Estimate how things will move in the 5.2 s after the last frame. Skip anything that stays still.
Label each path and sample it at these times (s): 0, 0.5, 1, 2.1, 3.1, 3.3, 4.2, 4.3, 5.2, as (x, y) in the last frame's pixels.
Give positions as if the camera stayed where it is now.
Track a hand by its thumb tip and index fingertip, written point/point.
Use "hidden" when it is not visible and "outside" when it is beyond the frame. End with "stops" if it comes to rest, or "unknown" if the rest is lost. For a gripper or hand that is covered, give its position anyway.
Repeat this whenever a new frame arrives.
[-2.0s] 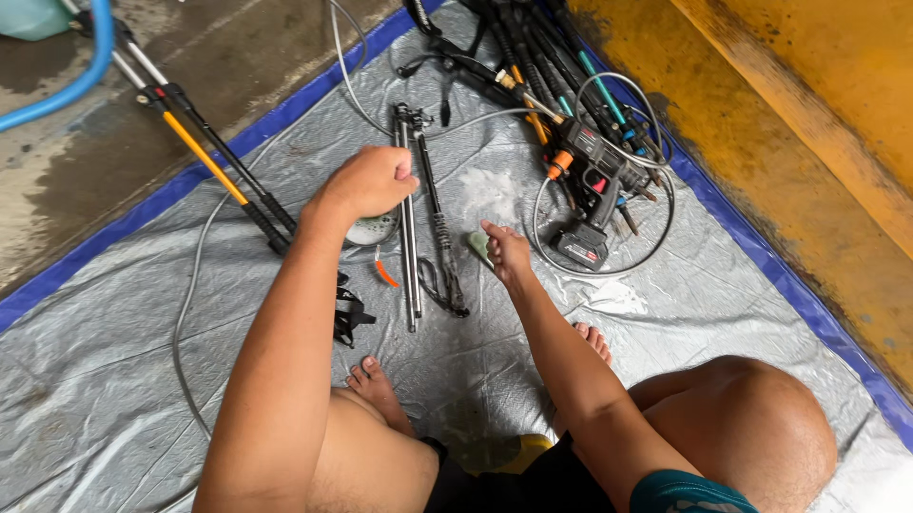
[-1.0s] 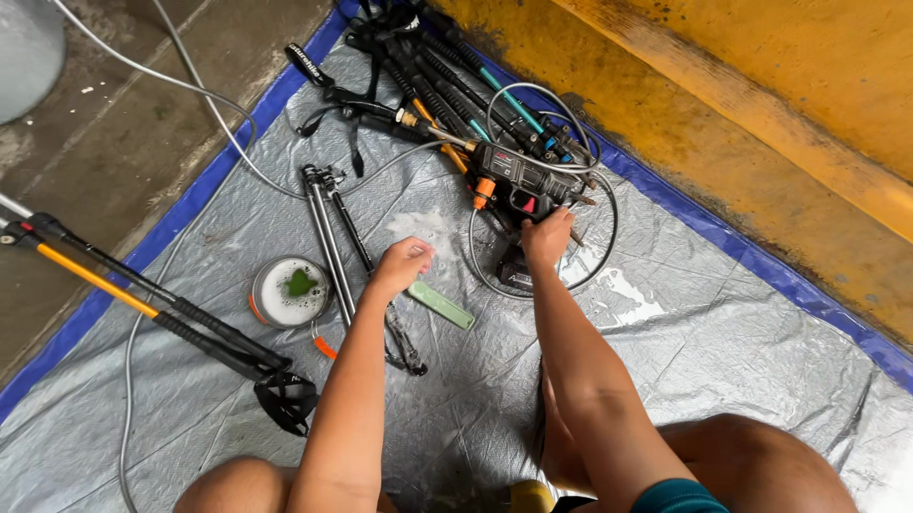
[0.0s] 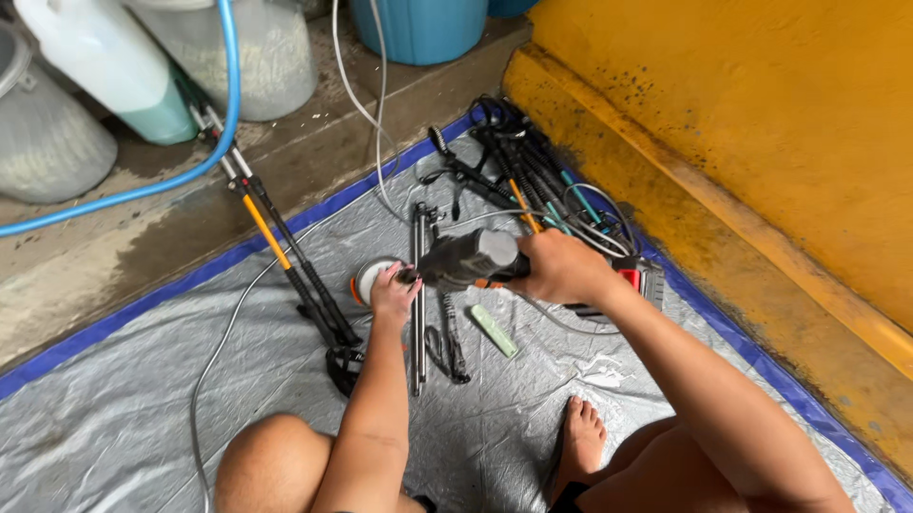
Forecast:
black cordless pressure washer gun: (492, 262) (529, 264) (483, 232) (404, 278) (390, 284) (380, 277) (488, 229) (494, 241) (509, 238)
left hand: (382, 260)/(402, 253) (387, 257)/(395, 254) (455, 241)/(452, 244) (413, 301)/(402, 303) (396, 312)/(384, 311) (389, 309)/(379, 306) (387, 235)/(408, 226) (386, 245)/(406, 238) (410, 320)/(405, 315)
right hand: (504, 290)/(517, 270) (548, 293)/(568, 277) (472, 261)/(480, 251) (540, 254)/(527, 259) (527, 246)/(522, 262) (515, 239)/(506, 233) (484, 262)/(494, 259) (507, 281)/(517, 275) (515, 275)/(535, 262)

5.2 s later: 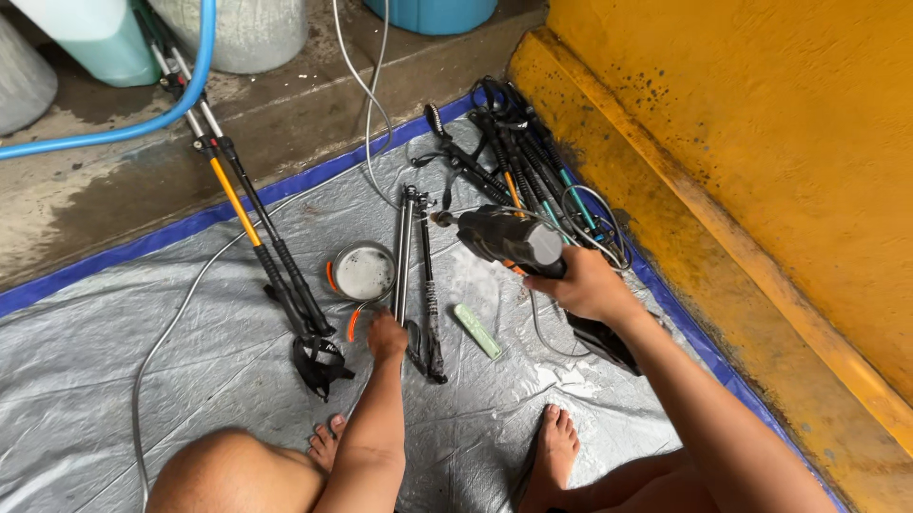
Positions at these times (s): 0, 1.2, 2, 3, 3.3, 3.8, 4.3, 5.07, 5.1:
black cordless pressure washer gun: (521, 247) (527, 242) (530, 237) (527, 265) (519, 272) (513, 266) (534, 277) (537, 236) (540, 233)
thin silver pole section with pointed tip: (398, 271) (414, 315) (410, 310) (404, 302) (396, 300) (404, 309) (407, 313) (406, 304) (406, 302)
left hand: (395, 318)/(389, 313) (402, 264)/(405, 263) (400, 264)/(399, 257) (397, 265)/(392, 247) (388, 268)/(380, 249) (400, 277)/(393, 258) (402, 282)/(393, 264) (399, 267)/(400, 258) (399, 266)/(400, 257)
right hand: (523, 286)/(543, 273) (522, 273)/(537, 268) (526, 273)/(537, 254) (534, 303)/(552, 288) (530, 303)/(544, 294) (521, 299)/(538, 282) (549, 311)/(564, 292) (543, 278)/(568, 266) (548, 273)/(574, 263)

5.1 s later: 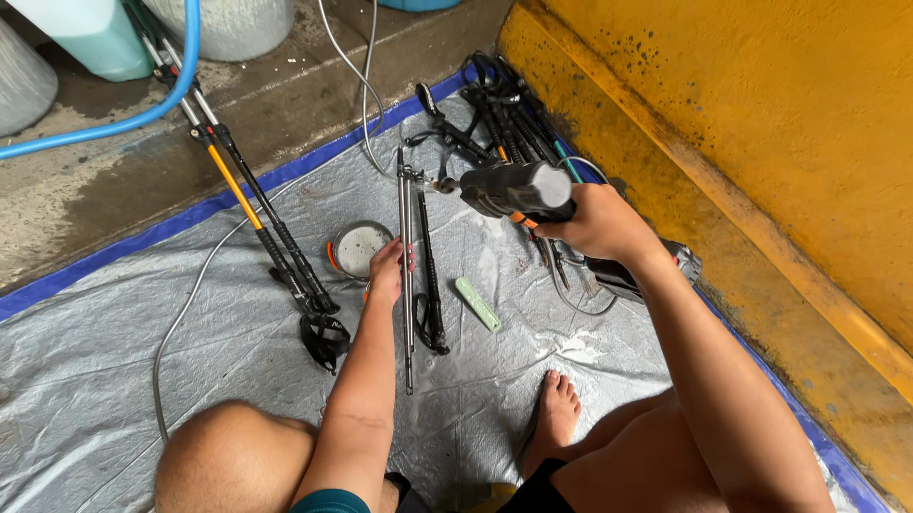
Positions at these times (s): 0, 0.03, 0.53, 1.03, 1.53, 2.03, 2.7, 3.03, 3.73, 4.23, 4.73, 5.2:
black cordless pressure washer gun: (528, 195) (531, 192) (524, 192) (526, 185) (528, 189) (506, 217) (502, 237) (509, 244) (516, 250) (520, 250) (521, 217) (535, 161)
thin silver pole section with pointed tip: (405, 268) (405, 266) (406, 251) (406, 266) (404, 258) (410, 260) (405, 250) (398, 244) (407, 239) (399, 197) (414, 207) (398, 242)
left hand: (402, 244)/(402, 235) (403, 243)/(403, 234) (398, 224)/(401, 217) (410, 235)/(400, 221) (407, 237)/(402, 223) (404, 238)/(399, 223) (403, 226)/(401, 220) (394, 226)/(392, 222) (408, 229)/(404, 227) (412, 226)/(413, 221) (404, 242)/(412, 254) (397, 287)/(402, 295)
right hand: (535, 235)/(560, 223) (540, 230)/(567, 220) (528, 231)/(546, 211) (536, 229)/(552, 210) (537, 231)/(557, 214) (520, 249)/(535, 233) (517, 261)/(536, 248) (527, 267)/(539, 249) (539, 276)/(554, 253) (545, 277)/(564, 255) (537, 251)/(555, 232) (538, 200)/(559, 183)

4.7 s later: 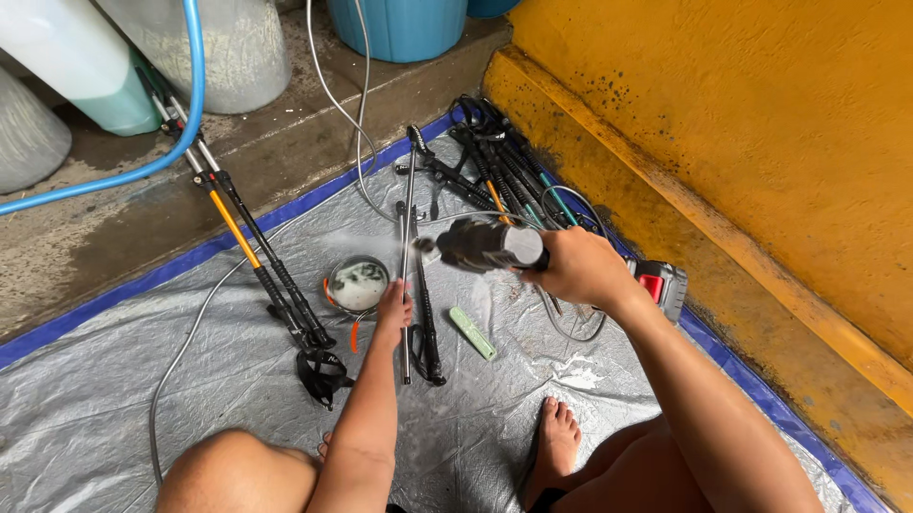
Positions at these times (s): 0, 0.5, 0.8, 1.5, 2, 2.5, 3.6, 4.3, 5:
black cordless pressure washer gun: (502, 248) (513, 196) (506, 198) (504, 209) (507, 211) (509, 212) (473, 232) (521, 218) (531, 204)
thin silver pole section with pointed tip: (407, 242) (393, 278) (385, 285) (387, 281) (404, 281) (388, 278) (392, 280) (401, 275) (401, 275)
silver pole section with black clamp: (404, 296) (404, 296) (404, 296) (404, 296) (404, 296) (404, 296) (404, 296) (432, 262) (436, 291)
left hand: (398, 276)/(406, 288) (393, 321)/(398, 328) (388, 332)/(387, 336) (401, 345)/(401, 331) (409, 357)/(423, 336) (402, 351)/(398, 323) (412, 354)/(405, 331) (433, 320)/(426, 313) (439, 330)/(431, 320)
right hand: (518, 280)/(535, 261) (517, 231)/(537, 215) (515, 234)/(531, 219) (512, 242)/(534, 229) (515, 245)/(539, 232) (518, 244)/(543, 233) (489, 260)/(495, 230) (528, 247)/(548, 235) (541, 239)/(565, 227)

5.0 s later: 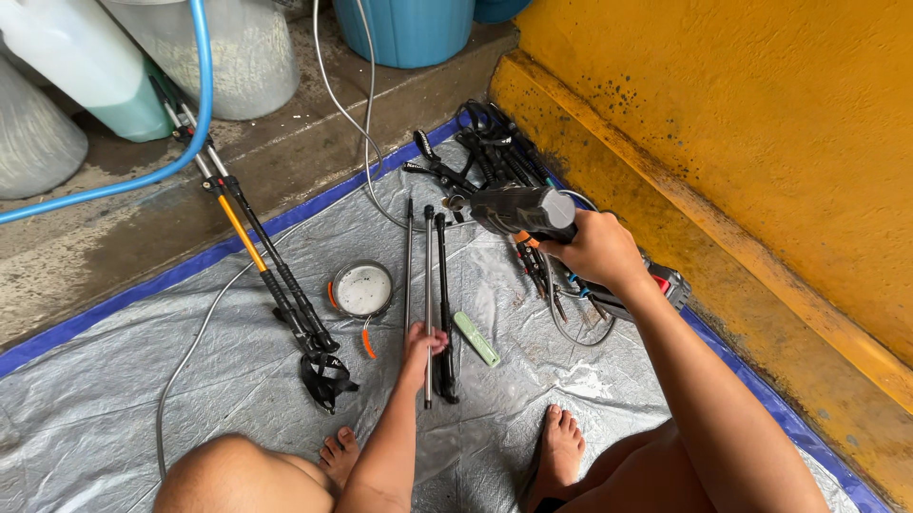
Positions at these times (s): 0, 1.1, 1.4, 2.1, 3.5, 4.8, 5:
black cordless pressure washer gun: (532, 214) (535, 220) (537, 222) (507, 244) (517, 264) (529, 273) (526, 282)
silver pole section with black clamp: (428, 306) (421, 312) (424, 308) (418, 317) (420, 284) (417, 225) (408, 241)
left hand: (441, 338)/(434, 327) (421, 313)/(424, 315) (425, 319)/(419, 311) (415, 319)/(414, 313) (414, 285)/(422, 281) (432, 252)/(425, 248) (416, 262)/(420, 265)
right hand: (542, 249)/(567, 236) (541, 256)/(565, 244) (542, 258)/(565, 245) (520, 276)/(534, 258) (536, 293)/(549, 272) (555, 299)/(565, 283) (550, 306)/(565, 289)

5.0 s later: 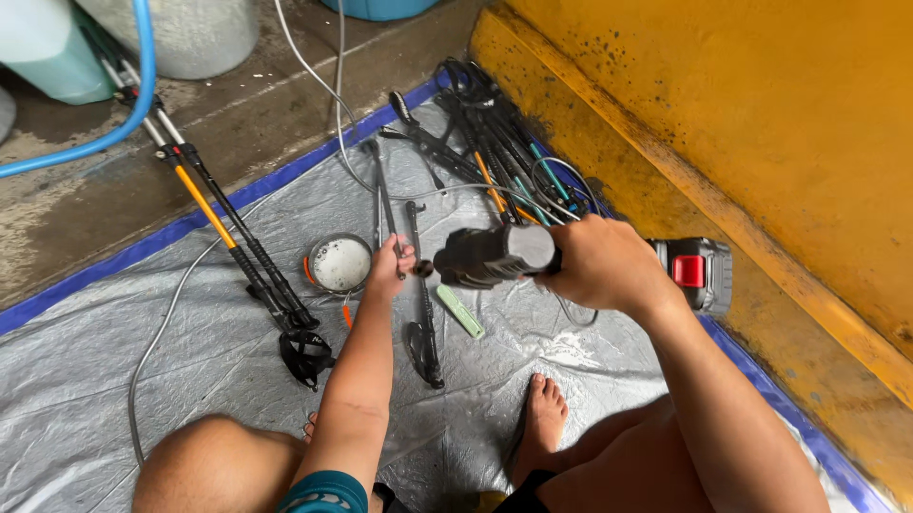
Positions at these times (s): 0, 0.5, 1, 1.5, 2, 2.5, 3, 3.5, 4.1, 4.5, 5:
black cordless pressure washer gun: (514, 254) (501, 241) (505, 191) (512, 189) (512, 187) (509, 193) (496, 194) (491, 193) (510, 186) (509, 198) (521, 205)
silver pole section with black clamp: (388, 209) (400, 222) (418, 249) (419, 274) (413, 277) (389, 258) (385, 259) (397, 266) stops
left hand: (397, 231)/(403, 234) (395, 246)/(408, 260) (413, 277)/(420, 280) (415, 303)/(425, 307) (412, 315)/(412, 315) (395, 302)/(390, 298) (388, 311)/(376, 288) (438, 309)/(425, 297) (419, 298)/(427, 298) (416, 293)/(422, 298) (417, 297)/(419, 303)
right hand: (538, 279)/(554, 261) (518, 272)/(539, 251) (523, 229)/(535, 204) (524, 222)/(542, 207) (525, 221)/(545, 206) (519, 229)/(540, 212) (509, 229)/(534, 215) (503, 228)/(527, 214) (517, 222)/(546, 206) (522, 230)/(542, 212) (537, 235)/(555, 217)

